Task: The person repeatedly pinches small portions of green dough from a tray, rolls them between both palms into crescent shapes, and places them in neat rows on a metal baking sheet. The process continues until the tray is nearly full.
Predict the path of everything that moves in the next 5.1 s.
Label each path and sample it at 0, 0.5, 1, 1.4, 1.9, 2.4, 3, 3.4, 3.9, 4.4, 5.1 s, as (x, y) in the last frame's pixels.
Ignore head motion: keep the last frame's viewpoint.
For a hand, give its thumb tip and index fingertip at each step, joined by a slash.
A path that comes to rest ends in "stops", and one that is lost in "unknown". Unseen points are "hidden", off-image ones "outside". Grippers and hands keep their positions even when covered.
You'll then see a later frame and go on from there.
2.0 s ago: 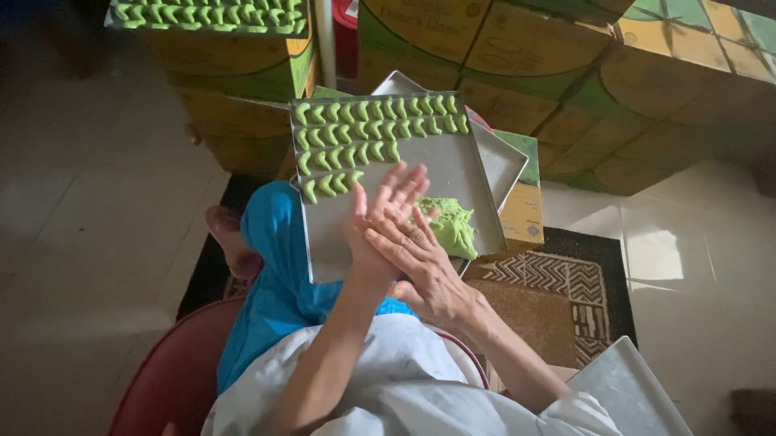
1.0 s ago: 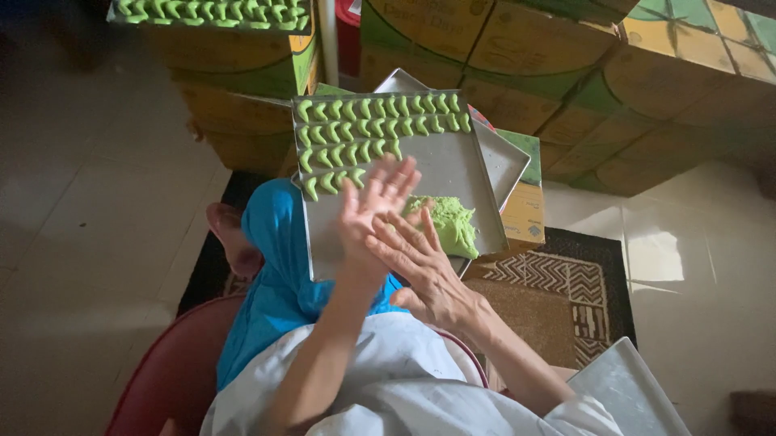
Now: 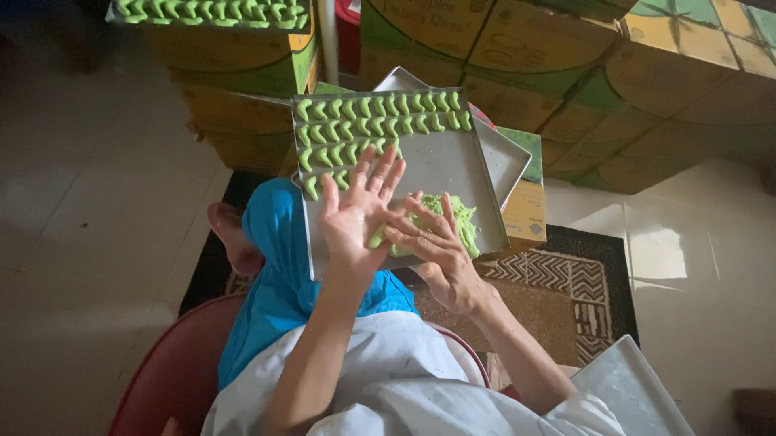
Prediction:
small green dough crescent: (377, 237) (384, 236) (409, 208) (412, 201) (405, 185) (377, 179) stops
left hand: (318, 172)/(370, 144) (342, 176)/(397, 151) (395, 197)/(410, 195) (402, 200)/(409, 207) (374, 186)/(380, 178) (300, 183)/(314, 172) (299, 183)/(314, 172) (318, 185)/(329, 174) (330, 189)/(339, 181) (338, 191)/(346, 181) (344, 192)/(352, 181)
right hand: (422, 275)/(384, 229) (387, 239)/(378, 213) (416, 207)/(417, 191) (431, 197)/(423, 173) (418, 175)/(414, 167) (377, 172)/(370, 167) (378, 171)/(366, 167) (396, 248)/(384, 224) (401, 247)/(396, 233) (407, 236)/(404, 229) (421, 217)/(409, 206)

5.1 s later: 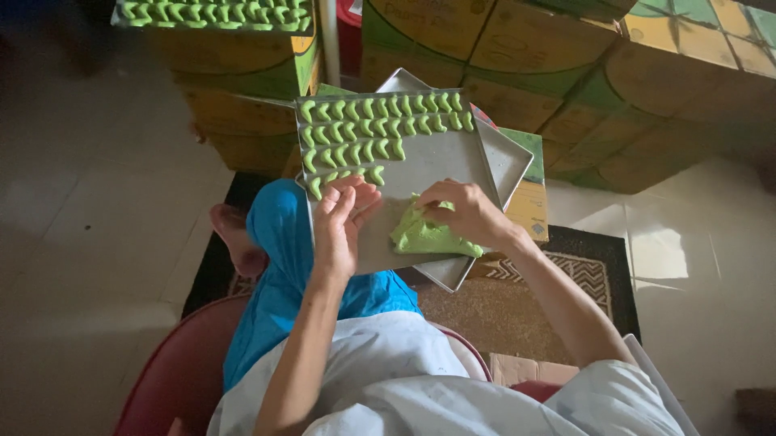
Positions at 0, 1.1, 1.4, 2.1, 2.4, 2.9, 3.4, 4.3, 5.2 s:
small green dough crescent: hidden hidden hidden (385, 221) hidden hidden hidden hidden (403, 207)
left hand: (349, 187)/(357, 177) (346, 174)/(374, 159) (354, 178)/(384, 162) (346, 174)/(393, 149) (356, 175)/(397, 151) (320, 177)/(364, 148) (344, 183)/(387, 154) (314, 179)/(357, 151) (373, 193)/(396, 176)
right hand: (426, 213)/(414, 202) (419, 213)/(408, 203) (419, 207)/(410, 197) (390, 226)/(376, 216) (389, 221)/(376, 208) (386, 302)/(358, 233) (385, 286)/(362, 210) (384, 305)/(355, 236) (414, 205)/(410, 196)

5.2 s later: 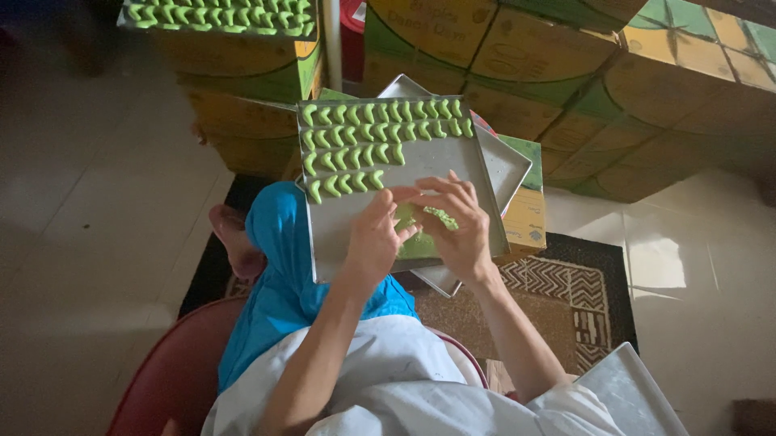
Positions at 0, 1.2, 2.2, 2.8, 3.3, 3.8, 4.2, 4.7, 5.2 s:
small green dough crescent: (404, 212) (397, 181) (391, 180) stops
left hand: (374, 197)/(397, 181) (312, 183)/(324, 168) (325, 185)/(338, 174) (402, 204)/(411, 193) (406, 204)/(412, 194) (408, 207)/(412, 196) (407, 208)/(413, 197) (406, 209)/(413, 196) (409, 177)/(449, 165)
right hand: (414, 211)/(410, 201) (395, 178)/(394, 168) (453, 193)/(444, 186) (451, 243)/(449, 221) (472, 225)/(462, 219) (463, 224)/(458, 221) (474, 226)/(461, 218) (483, 219)/(478, 208) (443, 214)/(437, 205)

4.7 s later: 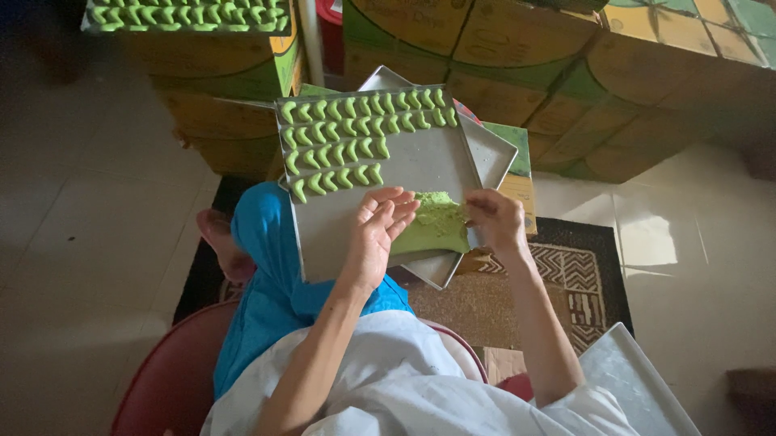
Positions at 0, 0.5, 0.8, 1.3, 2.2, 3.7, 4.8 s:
small green dough crescent: hidden (450, 216) (403, 223) hidden hidden hidden hidden
left hand: (392, 202)/(399, 189) (393, 170)/(433, 155) (362, 171)/(406, 149) (358, 174)/(400, 151) (344, 175)/(391, 153) (319, 177)/(366, 143) (320, 177)/(362, 150)
right hand: (471, 207)/(466, 196) (429, 206)/(422, 196) (410, 225)/(400, 221) (391, 272)/(371, 206) (392, 293)/(370, 225) (403, 299)/(369, 232) (390, 300)/(364, 235)

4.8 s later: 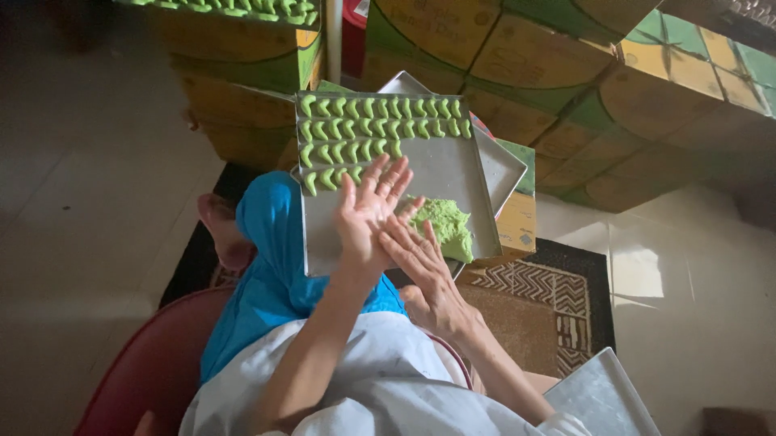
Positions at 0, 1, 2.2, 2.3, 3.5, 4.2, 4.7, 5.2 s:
small green dough crescent: hidden (432, 209) (435, 152) (430, 151) (414, 150) (421, 154) stops
left hand: (341, 174)/(384, 152) (424, 199)/(428, 210) (381, 187)/(394, 176) (373, 186)/(387, 173) (341, 176)/(356, 167) (348, 172)/(360, 161) (449, 192)/(455, 181) (452, 204)/(460, 200)
right hand: (403, 303)/(380, 235) (432, 216)/(434, 201) (436, 154)/(438, 141) (429, 155)/(432, 138) (413, 156)/(417, 146) (455, 188)/(444, 185) (468, 246)/(461, 230) (476, 249)/(470, 239)

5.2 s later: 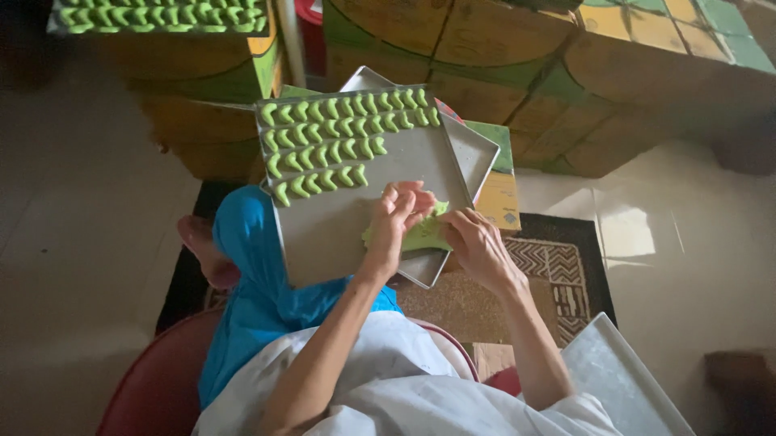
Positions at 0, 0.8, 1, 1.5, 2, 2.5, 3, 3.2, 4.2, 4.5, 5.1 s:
small green dough piece: hidden (460, 209) (449, 208) (415, 204) (414, 207) (379, 216) hidden hidden hidden (360, 229) hidden
left hand: (412, 191)/(421, 185) (419, 198)/(424, 188) (423, 201)/(432, 189) (410, 197)/(417, 193) (408, 194)/(418, 203) (343, 179)/(387, 154) (306, 173)/(356, 143) (319, 175)/(363, 146) (297, 174)/(348, 142) (318, 185)/(365, 154) (297, 178)/(342, 146)
right hand: (445, 231)/(439, 222) (465, 208)/(466, 196) (439, 206)/(438, 199) (422, 207)/(416, 197) (417, 206)/(411, 197) (376, 257)/(371, 187) (373, 284)/(354, 216) (371, 283)/(350, 211) (380, 276)/(348, 223) (363, 260)/(353, 202) (389, 273)/(352, 248)

